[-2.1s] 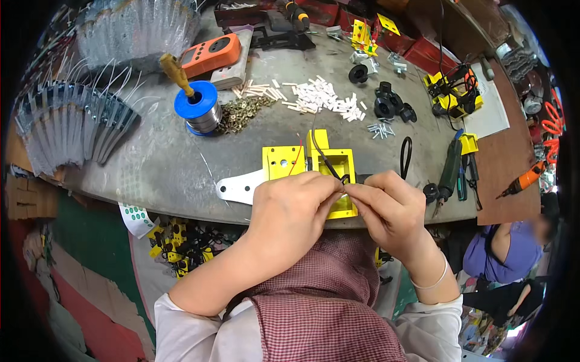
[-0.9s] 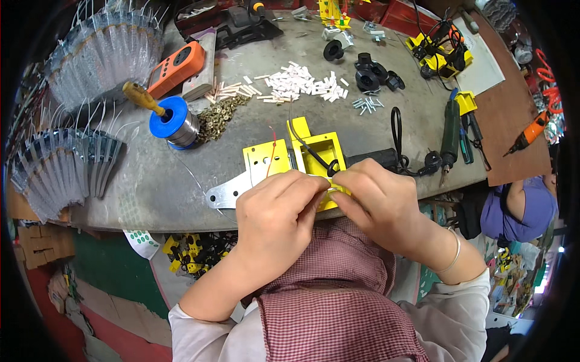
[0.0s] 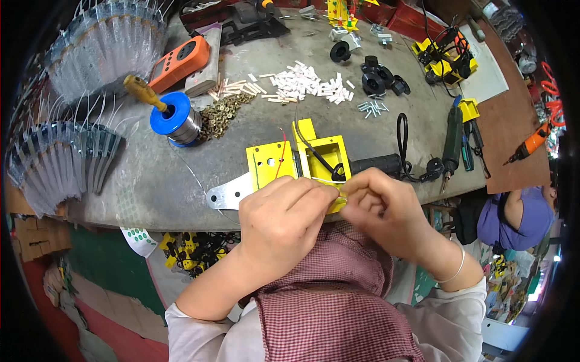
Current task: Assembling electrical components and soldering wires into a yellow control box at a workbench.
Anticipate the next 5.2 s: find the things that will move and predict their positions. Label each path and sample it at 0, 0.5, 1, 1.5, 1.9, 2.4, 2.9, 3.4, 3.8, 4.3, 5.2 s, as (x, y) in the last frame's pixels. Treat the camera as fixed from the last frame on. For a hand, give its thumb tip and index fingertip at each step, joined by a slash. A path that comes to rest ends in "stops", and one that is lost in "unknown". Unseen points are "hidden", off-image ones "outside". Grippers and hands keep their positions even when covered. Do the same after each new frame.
yellow control box with wires: (298, 167) (301, 166) (300, 176) (298, 175) (297, 176) (296, 178) (284, 181) (316, 180) (316, 178) (319, 179) (314, 174)
left hand: (323, 201)/(326, 195) (322, 202)/(331, 196) (235, 177)/(230, 164) (273, 172)/(272, 165) (260, 202)/(257, 188) (257, 215)/(260, 207) (267, 208)/(263, 206) (296, 163)/(289, 148) (309, 163)/(306, 148) (310, 164)/(305, 157) (321, 173)/(321, 164)
right hand: (342, 209)/(341, 211) (348, 200)/(356, 199) (357, 176)/(357, 171) (333, 178)/(336, 169) (350, 170)/(351, 163) (311, 165)/(304, 158) (287, 182)/(276, 180) (326, 155)/(327, 153) (330, 151)/(336, 147) (343, 176)/(348, 169) (341, 164)/(346, 160)

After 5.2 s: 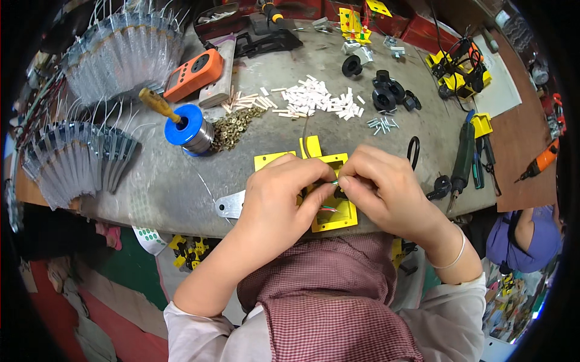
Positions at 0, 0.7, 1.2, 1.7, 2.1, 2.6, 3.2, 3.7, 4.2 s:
left hand: (325, 190)/(325, 180) (320, 191)/(324, 182) (321, 193)/(322, 187) (314, 191)/(315, 184) (311, 197)/(313, 187) (273, 162)/(275, 153) (235, 120)/(237, 114) (269, 106)/(270, 101) (315, 160)/(324, 149)
right hand: (343, 182)/(348, 178) (339, 200)/(343, 204) (335, 193)/(341, 201) (333, 191)/(341, 198) (302, 145)/(316, 144) (323, 146)/(315, 156) (357, 164)/(348, 172) (354, 163)/(343, 168) (339, 166)/(333, 170)

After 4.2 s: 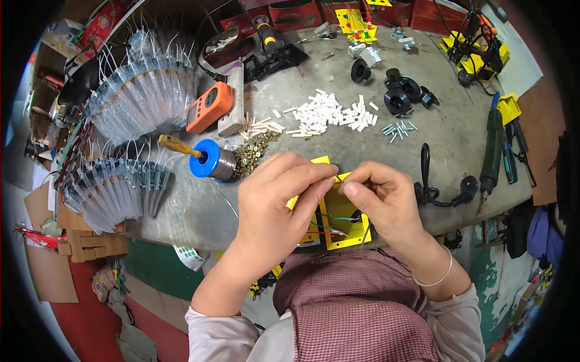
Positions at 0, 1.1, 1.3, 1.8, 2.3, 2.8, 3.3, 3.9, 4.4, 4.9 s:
cream insulating sleeve: (330, 177) (329, 185) (339, 198) (346, 201) hidden hidden hidden hidden (378, 219) (377, 221)
left hand: (321, 182)/(327, 171) (325, 189)/(326, 183) (338, 202)/(336, 192) (326, 203)/(326, 191) (326, 194)/(326, 182) (341, 230)/(342, 218) (333, 200)/(329, 195) (332, 206)/(333, 198) (333, 203)/(333, 201) (335, 206)/(336, 202)
right hand: (345, 185)/(341, 189) (347, 201)/(345, 190) (357, 204)/(358, 188) (359, 204)/(357, 188) (357, 198)/(355, 197) (361, 183)/(361, 180) (348, 196)/(347, 193) (348, 199)/(351, 201) (349, 206)/(352, 202) (352, 202)/(354, 203)

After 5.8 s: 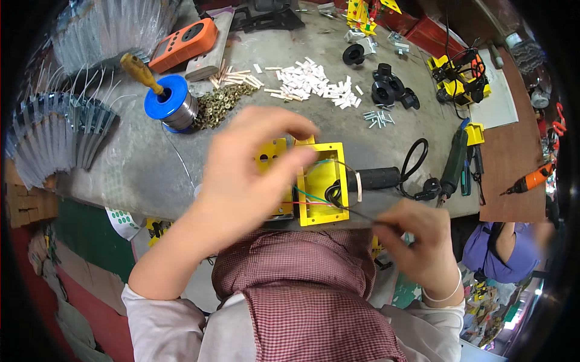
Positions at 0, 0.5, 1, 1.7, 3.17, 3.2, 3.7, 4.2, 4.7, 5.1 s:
yellow control box with wires: (303, 183) (298, 182) (309, 183) (314, 183) (315, 184) (315, 183) (312, 186) (297, 183) stops
strand of solder wire: (183, 165) (183, 165) (183, 165) (183, 165) (183, 165) (183, 165) (183, 165) (189, 167) (145, 162) hidden
left hand: (300, 153)/(302, 138) (290, 153)/(288, 135) (301, 165)/(302, 152) (303, 164)/(301, 151) (313, 172)/(316, 160) (312, 171)/(315, 159) (310, 174)/(312, 160) (242, 238)/(239, 224) (131, 186)/(134, 180) outside
right hand: (375, 232)/(380, 220) (392, 165)/(394, 162) (336, 164)/(327, 153) (333, 159)/(336, 155) (340, 181)/(342, 176) (339, 187)/(340, 183) (357, 147)/(362, 163) (400, 170)/(402, 180) (377, 105)/(386, 114) (341, 19)/outside

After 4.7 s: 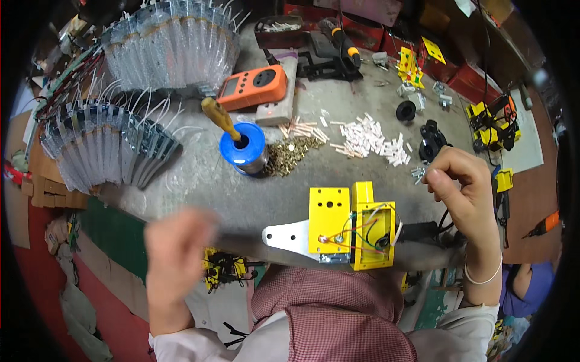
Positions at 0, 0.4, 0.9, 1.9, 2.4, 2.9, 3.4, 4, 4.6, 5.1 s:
black and yellow soldering iron: (344, 43) (344, 43) (344, 43) (344, 43) (344, 43) (344, 43) (382, 44) (476, 144) (458, 140) (458, 140)
strand of solder wire: (210, 195) hidden hidden (216, 219) (215, 210) (219, 208) (212, 202) (204, 193) (232, 204) (236, 207)
left hand: (206, 221)/(210, 216) (349, 21)/(357, 8) (485, 173)/(485, 133) (316, 220)/(320, 203) (319, 188)/(325, 172) (302, 182)/(311, 174) (306, 181)/(314, 173) (345, 190)/(366, 183) (354, 191)/(375, 183) (359, 192)/(376, 186)
right hand: (428, 176)/(434, 181) (414, 107)/(417, 64) (551, 166)/(509, 138) (337, 211)/(343, 203) (385, 78)/(378, 46) (391, 73)/(396, 75) (365, 51)/(366, 26) (488, 115)/(474, 118) (469, 110)/(458, 118) (468, 112)/(459, 120)

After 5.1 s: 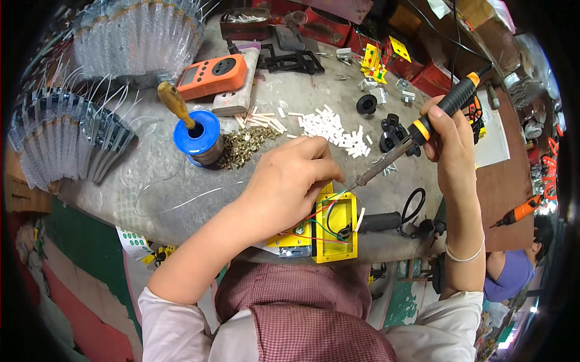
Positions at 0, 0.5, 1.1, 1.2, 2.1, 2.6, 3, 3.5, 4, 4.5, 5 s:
black and yellow soldering iron: (422, 129) (437, 138) (460, 156) (462, 163) (446, 148) (479, 164) (444, 191) (439, 187) (446, 186) (448, 180) (436, 172)
strand of solder wire: (190, 200) (193, 202) (159, 205) (161, 208) (156, 212) (163, 217) (169, 223) (165, 217) (159, 211) (146, 201) (143, 195)
left hand: (318, 182)/(336, 176) (319, 187)/(339, 181) (292, 192)/(312, 181) (303, 192)/(319, 180) (313, 186)/(324, 177) (300, 226)/(323, 216) (325, 232)/(345, 219) (328, 232)/(350, 213) (294, 225)/(318, 208) (248, 205)/(253, 192) (242, 204)/(246, 191)

